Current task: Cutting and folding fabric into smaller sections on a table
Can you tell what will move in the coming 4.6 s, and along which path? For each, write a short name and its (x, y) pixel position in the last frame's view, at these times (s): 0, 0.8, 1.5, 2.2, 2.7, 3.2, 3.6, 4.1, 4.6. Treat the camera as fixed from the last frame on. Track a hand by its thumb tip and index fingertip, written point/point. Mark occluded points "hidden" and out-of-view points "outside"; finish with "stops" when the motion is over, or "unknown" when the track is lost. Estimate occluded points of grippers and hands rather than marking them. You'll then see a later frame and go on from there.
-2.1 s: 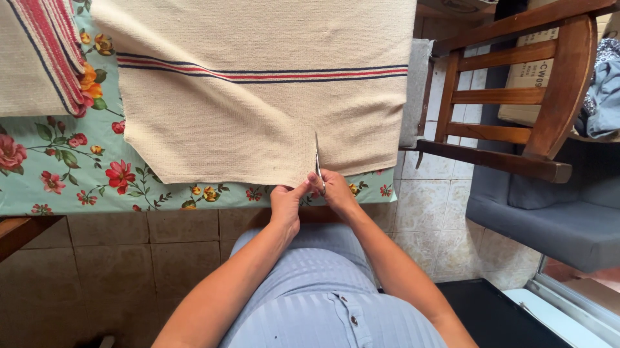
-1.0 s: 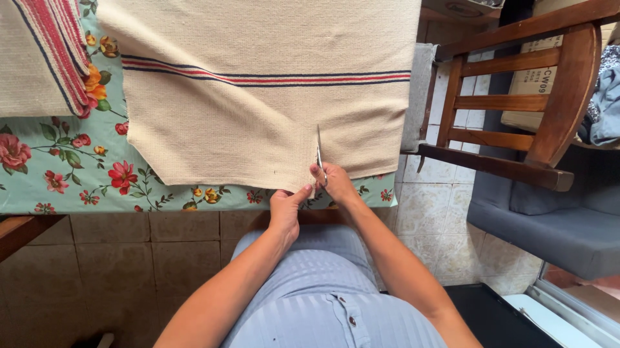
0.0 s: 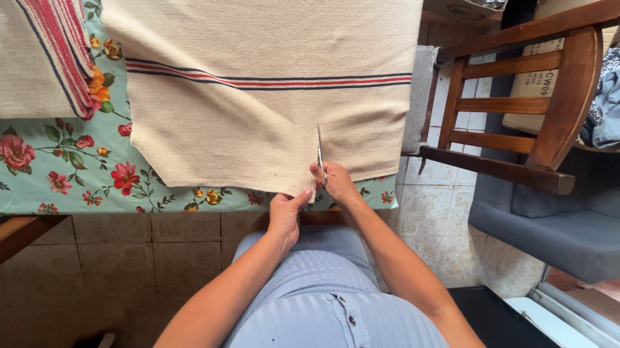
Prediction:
silver metal scissors: (320, 157) (320, 146) (322, 140) (321, 132) (321, 133) (323, 135) (323, 135) (322, 129) (323, 121)
left hand: (316, 189)/(305, 182) (315, 192)/(305, 185) (313, 194)/(302, 186) (312, 195)/(301, 186) (308, 196)/(297, 186) (305, 191)/(297, 183) (310, 170)/(299, 170) stops
right hand: (308, 162)/(314, 183) (309, 152)/(314, 174) (313, 146)/(317, 166) (312, 139)/(316, 159) (308, 139)/(314, 159) (322, 143)/(317, 164) (321, 142)/(317, 164) (319, 133)/(321, 155) (319, 124)/(323, 147)

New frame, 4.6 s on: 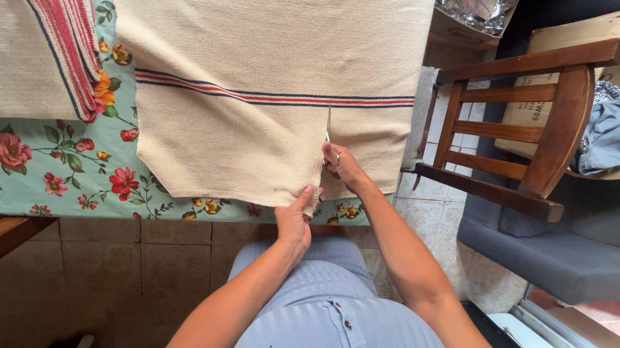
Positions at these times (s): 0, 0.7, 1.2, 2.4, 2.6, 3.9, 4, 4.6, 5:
silver metal scissors: (327, 136) (328, 138) (328, 132) (332, 134) (332, 136) (329, 128) (329, 128) (331, 123) (332, 115)
cream striped fabric panel: (274, 100) (274, 99) (275, 98) (275, 94) (278, 89) (275, 83) stops
left hand: (314, 186)/(303, 180) (311, 185)/(301, 179) (312, 189)/(301, 183) (317, 128)/(316, 128) (320, 130)/(322, 128) stops
right hand: (324, 139)/(326, 162) (320, 144)/(322, 164) (321, 138)/(323, 158) (329, 140)/(323, 161) (327, 142)/(322, 163) (321, 132)/(319, 154) (321, 133)/(320, 155) (321, 125)/(321, 149) (323, 116)/(322, 141)

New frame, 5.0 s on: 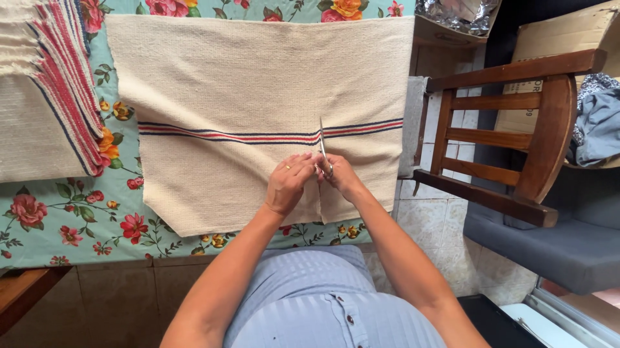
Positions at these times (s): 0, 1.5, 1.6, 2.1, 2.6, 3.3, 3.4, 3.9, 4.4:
silver metal scissors: (323, 149) (322, 141) (321, 141) (321, 137) (323, 139) (328, 140) (327, 137) (327, 129) (325, 130)
left hand: (314, 168)/(317, 170) (311, 167)/(314, 170) (311, 168)/(314, 170) (313, 169)/(317, 169) (292, 137)/(284, 124) (310, 121)/(310, 120) (312, 124)/(314, 121) stops
right hand: (314, 152)/(316, 173) (310, 146)/(314, 166) (309, 146)/(314, 164) (312, 142)/(317, 161) (318, 145)/(317, 166) (325, 148)/(323, 168) (324, 145)/(323, 165) (321, 136)/(320, 156) (315, 139)/(317, 157)

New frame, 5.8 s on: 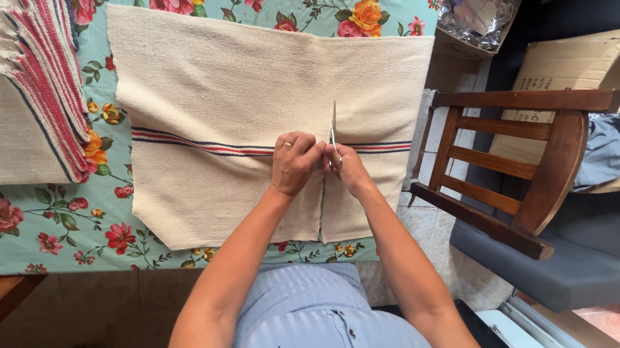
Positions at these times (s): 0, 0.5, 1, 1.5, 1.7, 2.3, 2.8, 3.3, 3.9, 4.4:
silver metal scissors: (333, 135) (334, 130) (335, 126) (336, 125) (336, 128) (338, 127) (338, 123) (337, 124) (338, 118) (339, 112)
left hand: (320, 144)/(324, 146) (322, 147)/(324, 147) (323, 148)/(323, 148) (317, 131)/(319, 122) (320, 118)/(317, 104) (324, 113)/(327, 114) (326, 112)/(328, 116) (326, 112)/(328, 116) stops
right hand: (324, 142)/(323, 163) (327, 136)/(324, 156) (326, 133)/(325, 154) (328, 132)/(324, 153) (329, 136)/(325, 156) (332, 134)/(326, 155) (331, 129)/(324, 151) (327, 130)/(325, 152) (326, 126)/(326, 148) (328, 117)/(327, 140)

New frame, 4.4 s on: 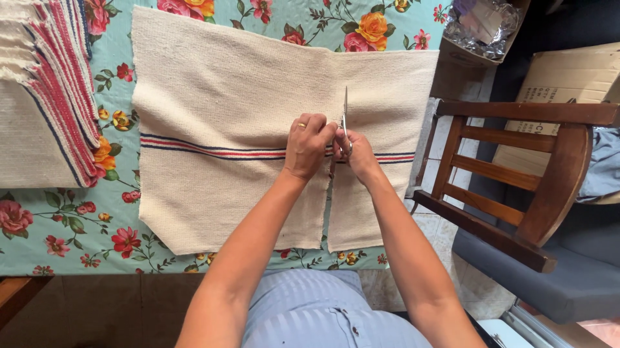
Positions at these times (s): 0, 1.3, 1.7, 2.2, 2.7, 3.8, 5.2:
silver metal scissors: (344, 122) (345, 111) (345, 110) (342, 115) (346, 113) (350, 101) (352, 83)
left hand: (333, 126)/(333, 127) (330, 126)/(331, 128) (317, 116)/(318, 101) (325, 114)/(317, 103) (332, 88)/(334, 92) (351, 106)/(342, 96) (343, 103)/(342, 99)
right hand: (333, 127)/(332, 148) (334, 116)/(335, 137) (341, 117)/(334, 139) (339, 125)/(337, 146) (344, 123)/(338, 144) (335, 108)/(335, 132) (344, 89)/(338, 114)

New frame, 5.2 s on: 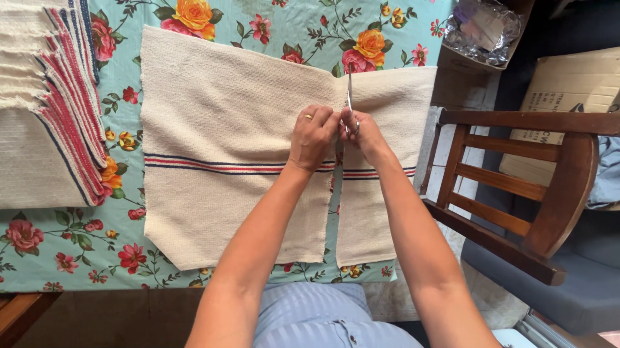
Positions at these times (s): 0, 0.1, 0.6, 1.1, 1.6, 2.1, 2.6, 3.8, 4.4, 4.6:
silver metal scissors: (350, 99) (349, 98) (350, 94) (348, 96) (348, 94) (364, 170) (359, 173) (421, 197) (464, 233) (412, 194)
cream striped fabric panel: (265, 159) (264, 160) (264, 160) (264, 159) (238, 156) (240, 157) (242, 173) stops
long cream striped fabric: hidden hidden hidden hidden (387, 162) (391, 166) (385, 177) (223, 195) (128, 192) (211, 173)
left hand: (341, 119)/(339, 115) (340, 119)/(338, 114) (341, 122)/(338, 119) (339, 122)/(338, 121) (339, 124)/(338, 120) (332, 162)/(324, 131) (364, 242)/(344, 225) outside outside (76, 191)/(77, 177)
right hand: (342, 105)/(337, 128) (340, 107)/(337, 130) (340, 98)/(341, 121) (334, 102)/(340, 124) (335, 102)/(341, 123) (337, 174)/(366, 143) (342, 180)/(361, 158) (418, 198)/(424, 201) (466, 212)/(483, 216) (423, 209)/(414, 192)

